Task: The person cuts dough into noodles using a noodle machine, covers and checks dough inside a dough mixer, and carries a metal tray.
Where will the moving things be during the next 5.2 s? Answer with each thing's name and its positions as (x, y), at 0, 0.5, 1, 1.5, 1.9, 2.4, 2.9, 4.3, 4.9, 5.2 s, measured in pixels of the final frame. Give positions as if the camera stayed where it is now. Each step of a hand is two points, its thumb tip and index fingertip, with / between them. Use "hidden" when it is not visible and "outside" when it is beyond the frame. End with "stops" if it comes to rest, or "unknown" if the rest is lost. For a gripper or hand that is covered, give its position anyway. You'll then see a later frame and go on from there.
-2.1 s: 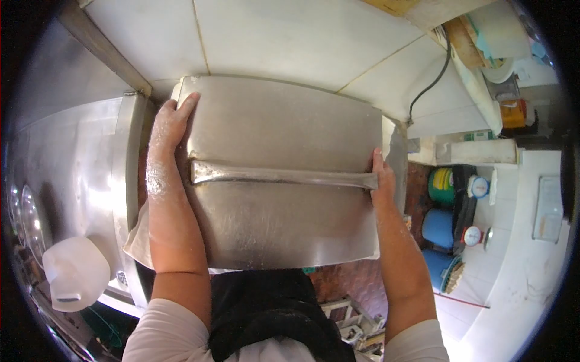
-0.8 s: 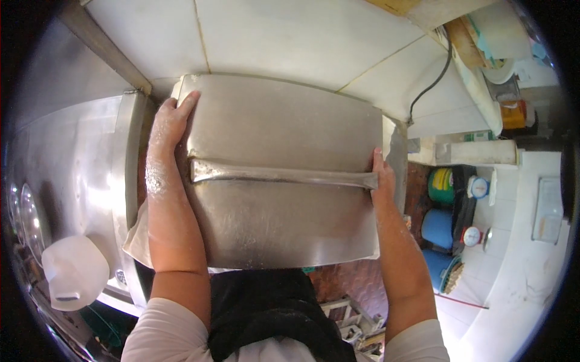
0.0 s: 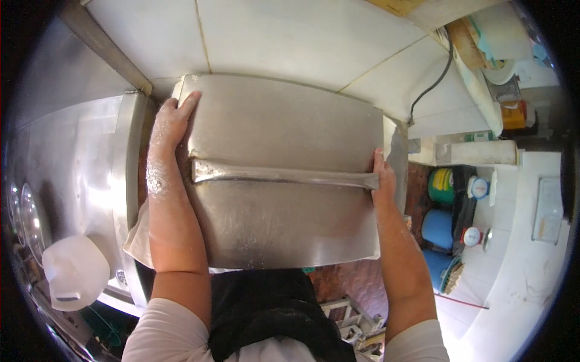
steel mixer lid with handle: (284, 171) (284, 171) (284, 171) (284, 171) (283, 171) (284, 171) (284, 171) (284, 172) (283, 171) (274, 163)
right hand: (381, 150)/(372, 164) (379, 150)/(375, 163) (379, 150)/(375, 164) (378, 151)/(375, 164) (381, 150)/(372, 164) (379, 150)/(375, 165) (379, 149)/(374, 163) (378, 150)/(375, 163) (380, 150)/(375, 163) (384, 153)/(379, 154)

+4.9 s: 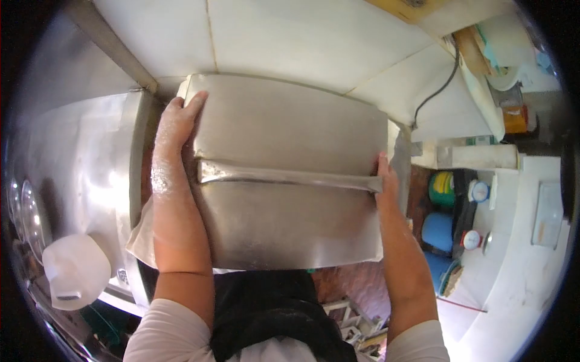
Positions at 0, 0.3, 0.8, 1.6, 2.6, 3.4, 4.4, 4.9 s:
steel mixer lid with handle: (288, 173) (279, 165) (285, 171) (269, 167) (272, 168) (291, 172) (295, 176) (294, 177)
left hand: (205, 95)/(179, 102) (202, 95)/(185, 107) (194, 101)/(183, 114) (194, 99)/(181, 113) (195, 97)/(179, 110) (203, 93)/(177, 100) stops
right hand: (384, 153)/(378, 166) (387, 156)/(383, 157) (383, 155)/(387, 144) (356, 159)/(361, 151) (380, 162)/(378, 155) (384, 153)/(375, 163) (383, 155)/(371, 168) (384, 156)/(371, 168)

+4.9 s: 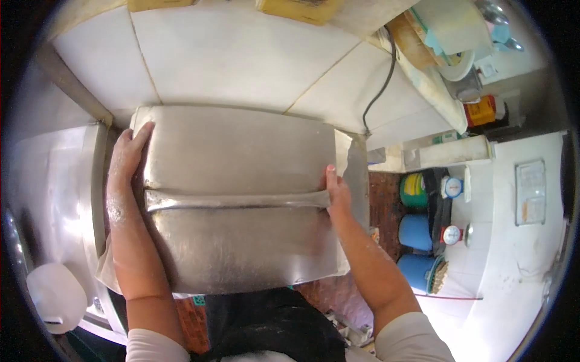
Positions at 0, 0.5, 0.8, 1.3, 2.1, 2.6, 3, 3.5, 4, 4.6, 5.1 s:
left hand: (150, 125)/(130, 132) (154, 127)/(133, 133) (159, 130)/(138, 134) (158, 131)/(136, 133) (158, 132)/(133, 133) (157, 130)/(133, 131) (157, 129)/(141, 134) (159, 130)/(139, 134) (158, 132)/(137, 133) (158, 130)/(138, 133) (158, 129)/(142, 135)

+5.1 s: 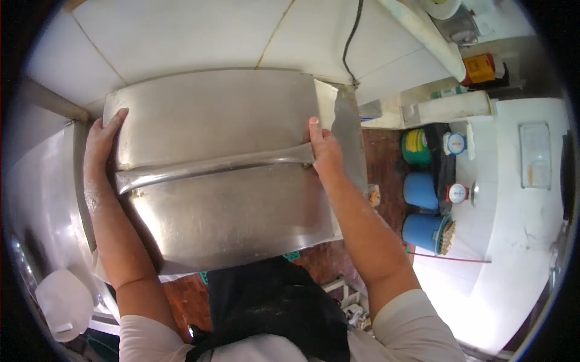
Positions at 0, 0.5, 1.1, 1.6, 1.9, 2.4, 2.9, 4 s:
steel mixer lid with handle: (219, 166) (220, 166) (221, 167) (221, 166) (223, 165) (217, 166) (212, 166) (234, 18)
white cloth: (325, 104) (325, 104) (325, 104) (325, 104) (325, 104) (325, 104) (346, 183) (206, 74)
left hand: (124, 111)/(113, 121) (124, 111)/(112, 122) (124, 109)/(114, 120) (122, 111)/(113, 121) (122, 111)/(111, 122) (90, 281)/(101, 272) (141, 269)/(152, 260) unknown
right hand: (315, 120)/(315, 138) (316, 121)/(314, 138) (383, 193)/(388, 199) (371, 192)/(377, 195) (367, 195)/(375, 189) (359, 225)/(333, 232) (354, 231)/(340, 226) (420, 134)/(402, 138)

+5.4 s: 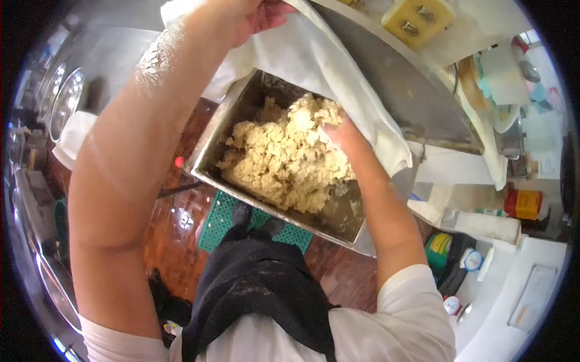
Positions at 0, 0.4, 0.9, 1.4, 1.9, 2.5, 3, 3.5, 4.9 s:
steel mixer lid with handle: (399, 86) (403, 86) (399, 80) (400, 93) (377, 92) (375, 90) (376, 96) (335, 147) (318, 160)
white cloth: (313, 63) (315, 67) (286, 53) (279, 56) (329, 108) (332, 125) (340, 121) (372, 245) (360, 244)
left hand: outside outside outside/(278, 4) outside/(275, 10) outside/(266, 5) outside/(265, 4) outside/(258, 7) (198, 136)/(205, 135) (204, 208)/(209, 200)
right hand: (324, 128)/(347, 106) (326, 134)/(339, 122) (394, 136)/(394, 135) (377, 154)/(390, 150) (379, 178)/(390, 168) (381, 227)/(390, 219) (410, 209)/(416, 205) (391, 274)/(393, 279) (337, 304)/(338, 300)

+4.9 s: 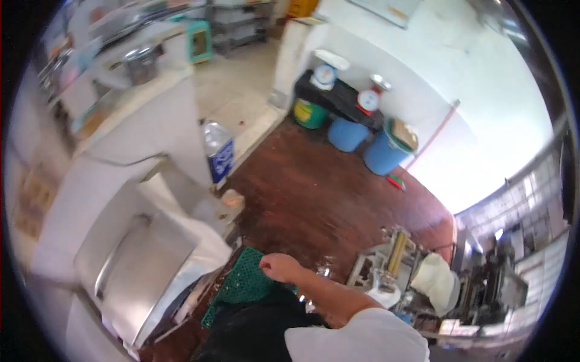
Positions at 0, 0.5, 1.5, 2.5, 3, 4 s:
left hand: (148, 350)/(155, 344) (249, 238)/(244, 240) (370, 132)/(366, 133) (443, 166)/(439, 166) (439, 173)/(436, 170) (487, 243)/(484, 242)
right hand: (265, 271)/(264, 268) (356, 245)/(354, 245) (400, 211)/(398, 216) (495, 173)/(490, 161) (509, 192)/(507, 179) (463, 247)/(460, 248)

